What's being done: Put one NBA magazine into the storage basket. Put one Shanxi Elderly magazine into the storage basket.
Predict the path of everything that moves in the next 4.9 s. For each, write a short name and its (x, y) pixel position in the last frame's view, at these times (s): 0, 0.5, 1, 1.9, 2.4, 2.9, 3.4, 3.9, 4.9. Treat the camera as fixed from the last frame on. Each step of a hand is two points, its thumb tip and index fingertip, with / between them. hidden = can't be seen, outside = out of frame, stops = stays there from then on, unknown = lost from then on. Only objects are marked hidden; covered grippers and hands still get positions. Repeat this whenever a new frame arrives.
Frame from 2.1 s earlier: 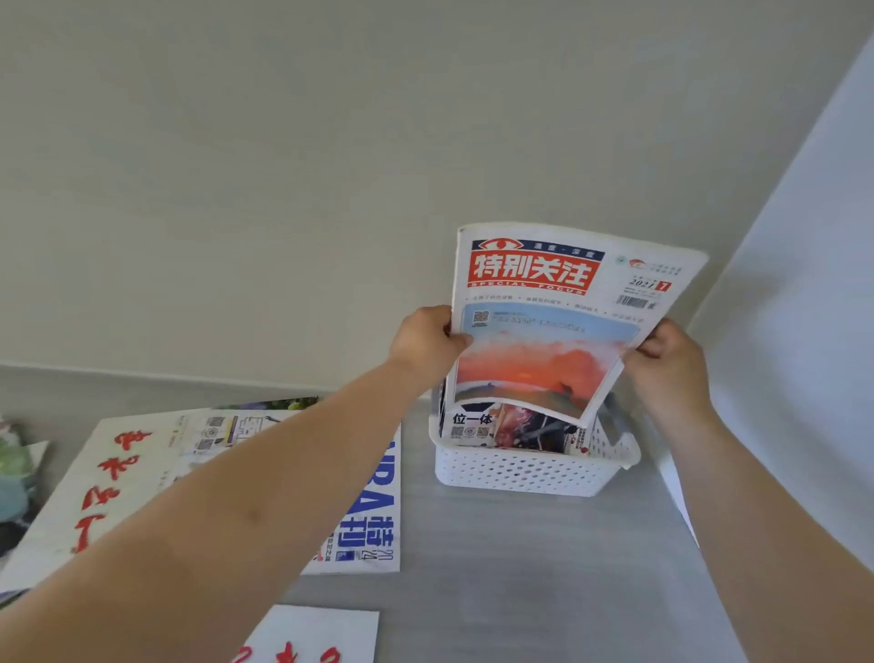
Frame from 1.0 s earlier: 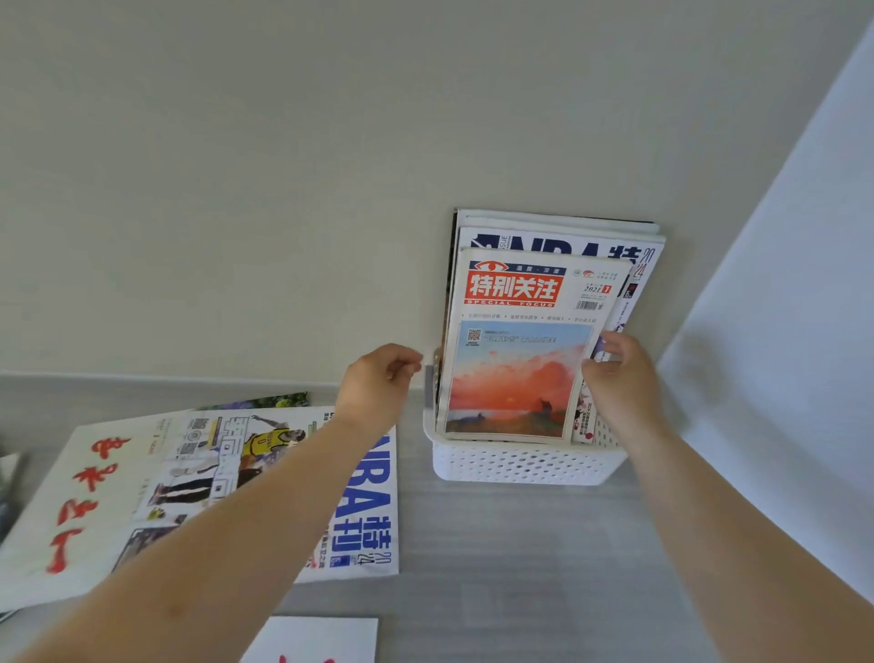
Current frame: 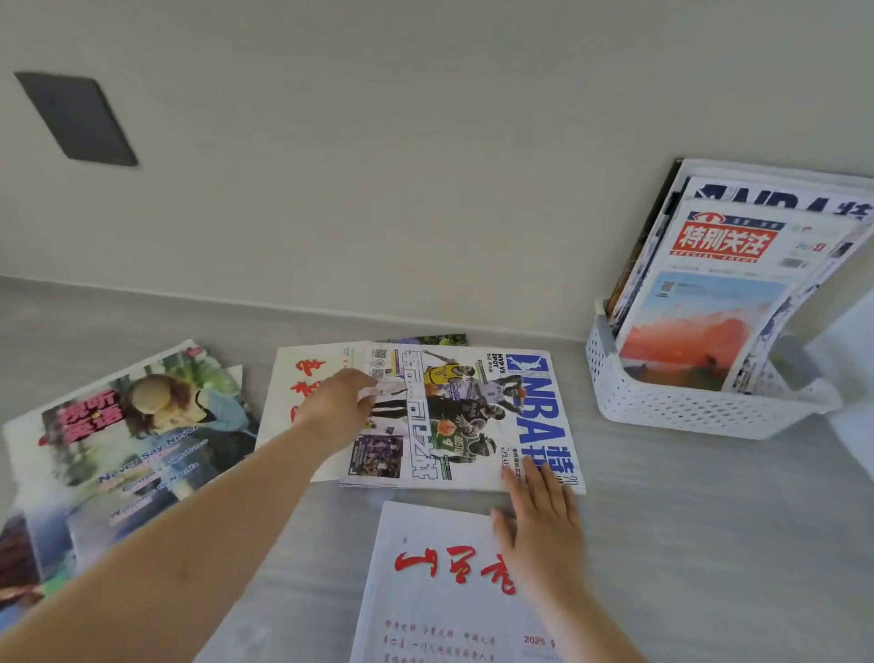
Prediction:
NBA magazine: (462, 417) (457, 420) (419, 450) (835, 217) (816, 260) (775, 272) (747, 298) (764, 297) (764, 297)
Shanxi Elderly magazine with autumn forest cover: (451, 601) (451, 601) (451, 601) (451, 601) (451, 601) (451, 601) (451, 601) (451, 601) (485, 569)
left hand: (368, 386)/(373, 373) (412, 388)/(397, 343) (348, 378)/(336, 382) (633, 272)/(629, 253) (660, 285)/(659, 273) (637, 292)/(640, 286) (624, 309)/(614, 293) (492, 499)/(486, 485) outside
right hand: (492, 494)/(504, 445) (488, 514)/(503, 470) (513, 474)/(547, 439) outside outside (830, 284)/(835, 275) (806, 314)/(818, 293) (699, 498)/(688, 458) outside/(602, 606)

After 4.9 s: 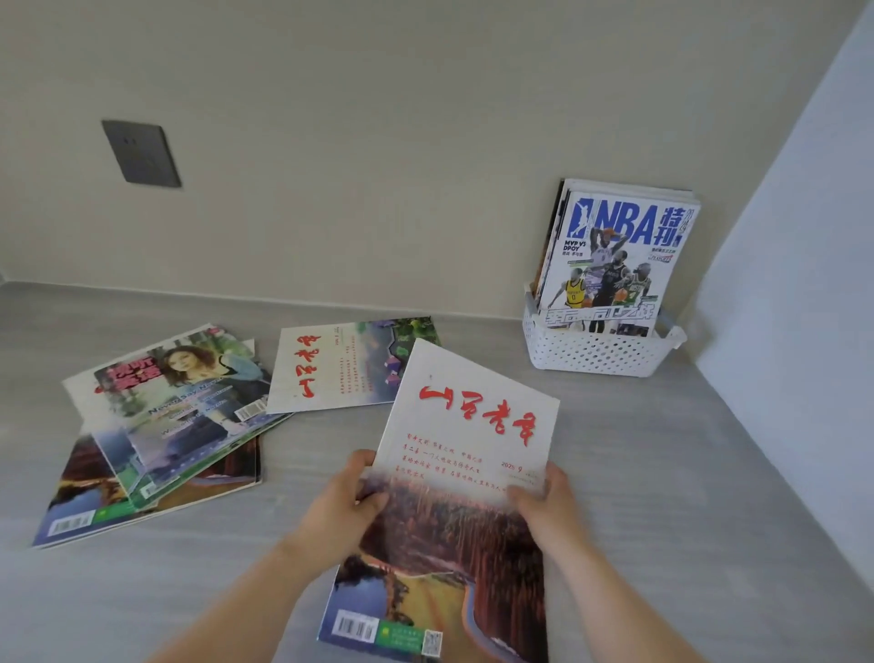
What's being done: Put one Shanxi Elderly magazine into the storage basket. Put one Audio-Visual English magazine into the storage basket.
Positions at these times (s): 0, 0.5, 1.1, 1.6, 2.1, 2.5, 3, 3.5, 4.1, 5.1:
Shanxi Elderly magazine with autumn forest cover: (451, 492) (553, 334) (627, 244) (606, 283) (605, 279) (676, 232) stops
Audio-Visual English magazine: (184, 403) (184, 403) (184, 403) (184, 403) (184, 403) (184, 403) (184, 403) (187, 400) (175, 321) (634, 217)
left hand: (382, 489)/(391, 467) (491, 319)/(501, 318) (571, 242)/(574, 236) (552, 283)/(549, 279) (553, 277)/(541, 282) (460, 343)/(466, 339) (140, 436)/(138, 425) (152, 406)/(124, 413) (109, 351)/(109, 330) (574, 237)/(569, 249)
right hand: (507, 490)/(523, 462) (633, 326)/(634, 308) (691, 242)/(694, 228) (659, 283)/(660, 272) (650, 284)/(658, 270) (616, 298)/(623, 278) (296, 404)/(303, 375) (232, 431)/(246, 392) (261, 363)/(286, 332) (678, 243)/(676, 234)

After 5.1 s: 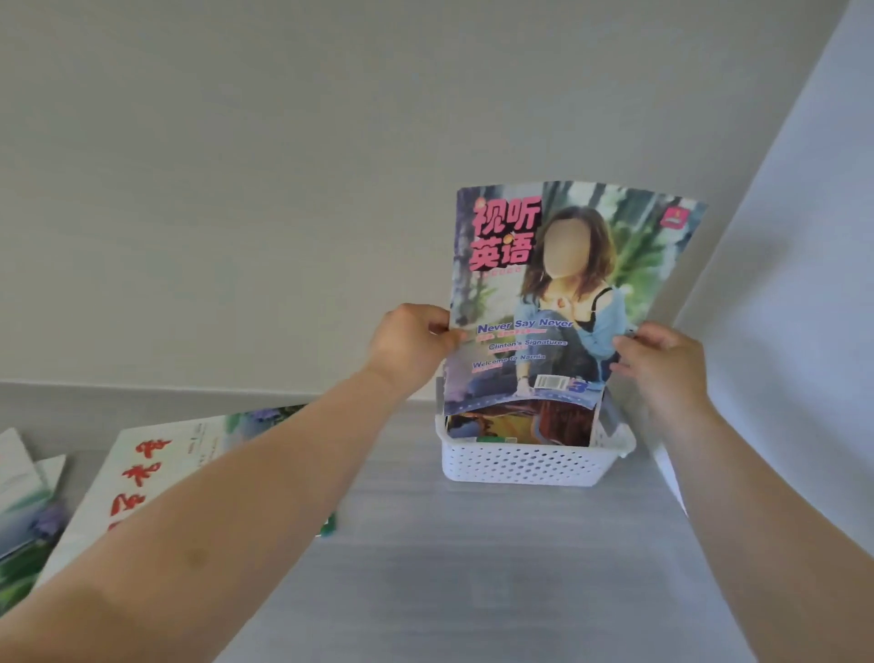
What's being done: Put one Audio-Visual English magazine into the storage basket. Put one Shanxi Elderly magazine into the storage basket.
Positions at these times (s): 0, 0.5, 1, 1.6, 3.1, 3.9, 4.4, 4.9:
Audio-Visual English magazine: (549, 301) (533, 362) (525, 365) (547, 351) stops
Shanxi Elderly magazine with green pond cover: (184, 458) (184, 458) (184, 458) (184, 458) (205, 425) (427, 395) (586, 273) (531, 343)
left hand: (466, 330)/(459, 347) (461, 384)/(452, 391) (463, 377)/(449, 380) (276, 463)/(279, 467) (39, 442)/(58, 405) (332, 280)/(346, 245) (473, 252)/(479, 242) (448, 309)/(453, 297)
right hand: (612, 334)/(608, 322) (582, 394)/(574, 393) (563, 400)/(571, 372) (485, 411)/(479, 390) (264, 492)/(306, 432) (500, 387)/(492, 377) (667, 281)/(665, 265) (591, 340)/(589, 328)

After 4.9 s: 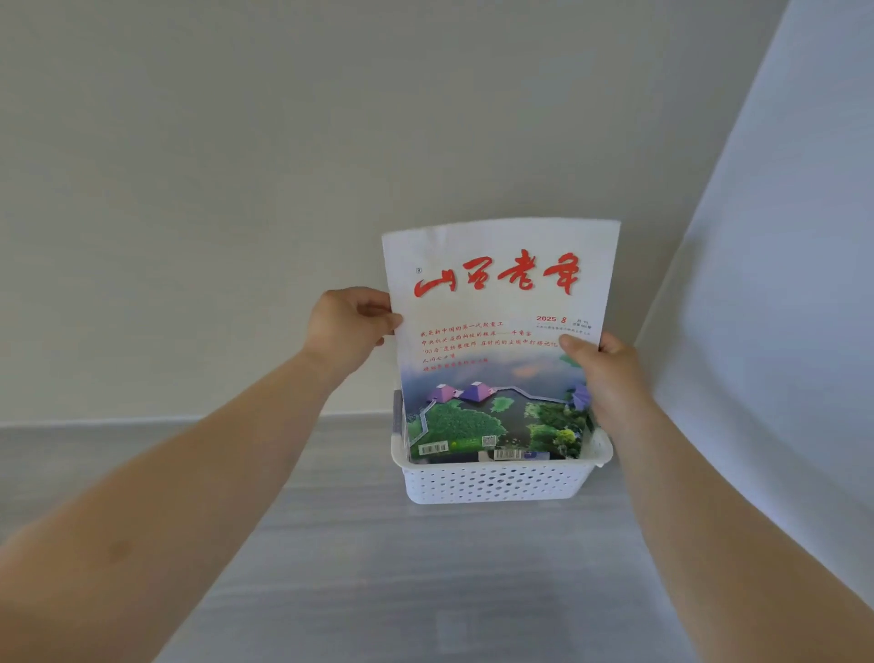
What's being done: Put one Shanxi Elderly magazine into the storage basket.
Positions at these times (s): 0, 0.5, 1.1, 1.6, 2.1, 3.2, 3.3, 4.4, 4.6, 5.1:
Shanxi Elderly magazine with green pond cover: (498, 344) (500, 365) (518, 362) (518, 362) (518, 362) (518, 362) (518, 362) hidden hidden hidden
Shanxi Elderly magazine with green pond cover: outside outside outside outside outside (145, 482) (226, 441) (493, 367) (497, 367) (503, 369)
left hand: (394, 317)/(398, 305) (414, 343)/(412, 333) (194, 513)/(204, 501) outside outside outside outside (415, 359)/(409, 351) (420, 354)/(408, 348) (319, 445)/(322, 441)
right hand: (558, 341)/(555, 327) (555, 383)/(555, 339) (455, 454)/(457, 417) outside outside (185, 547)/(153, 535) (283, 516)/(265, 500) (578, 399)/(563, 384) (571, 397)/(558, 365) (540, 425)/(535, 388)

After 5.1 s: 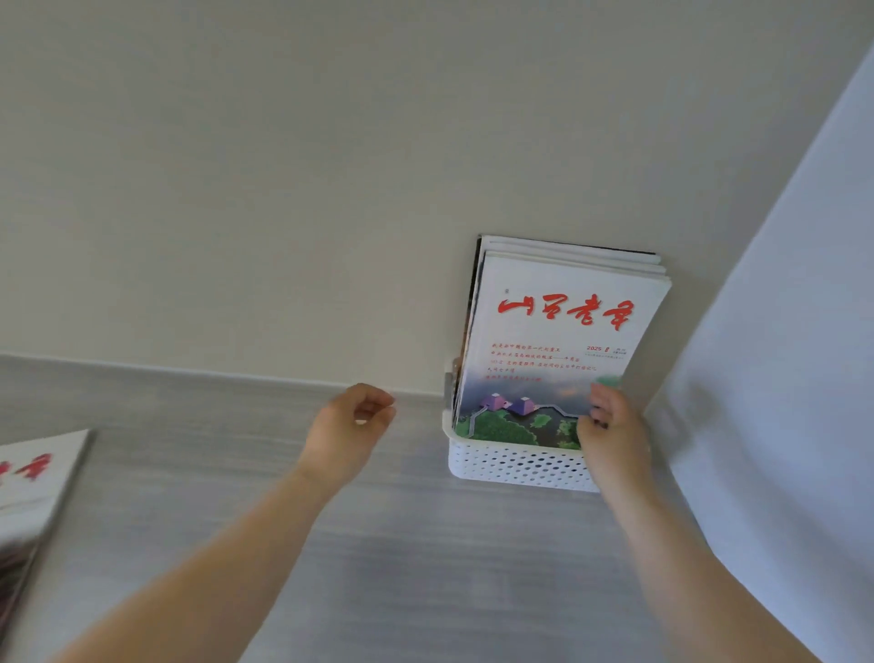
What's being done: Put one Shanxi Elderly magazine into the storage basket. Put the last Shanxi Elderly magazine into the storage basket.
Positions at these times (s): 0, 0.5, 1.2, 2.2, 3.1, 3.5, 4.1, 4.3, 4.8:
Shanxi Elderly magazine with autumn forest cover: (30, 513) (30, 513) (63, 571) (418, 352) (568, 357) (542, 367) (577, 358) stops
Shanxi Elderly magazine with autumn forest cover: hidden hidden (3, 540) (3, 540) (3, 540) (3, 540) (3, 540) (3, 540) (84, 560)
left hand: (389, 407)/(393, 403) outside outside (265, 379)/(273, 340) (492, 356)/(495, 346) (477, 362)/(456, 344) (228, 481)/(231, 481) (30, 545)/(36, 545) outside
right hand: (585, 416)/(583, 383) (150, 558)/(198, 506) outside/(57, 543) (460, 402)/(448, 392) (629, 394)/(625, 380) (614, 403)/(630, 376) (481, 466)/(481, 433) (316, 518)/(321, 486) outside/(11, 572)

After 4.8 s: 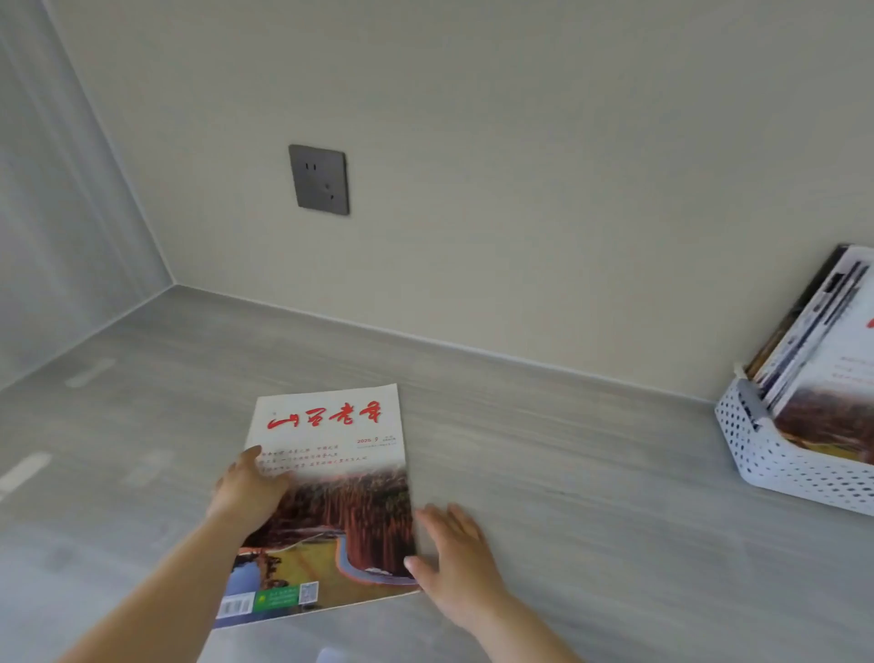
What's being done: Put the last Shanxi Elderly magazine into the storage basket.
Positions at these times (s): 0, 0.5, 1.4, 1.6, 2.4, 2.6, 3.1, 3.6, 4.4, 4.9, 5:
Shanxi Elderly magazine with autumn forest cover: (328, 492) (336, 500) (618, 364) (767, 340) (751, 383) (743, 383) (730, 395) (757, 434) outside outside outside
white plastic storage basket: (799, 468) (799, 468) (799, 468) (799, 468) (799, 468) (799, 468) (805, 499) (822, 564) outside outside outside
left hand: (289, 475)/(258, 448) (278, 451)/(266, 453) (651, 345)/(647, 320) (833, 330)/(823, 307) (819, 369)/(811, 350) (804, 404)/(738, 352) (792, 432)/(769, 406) (786, 449)/(774, 443) outside outside outside
right hand: (405, 546)/(411, 492) (391, 546)/(398, 495) (809, 455)/(813, 440) outside outside outside outside outside outside outside outside

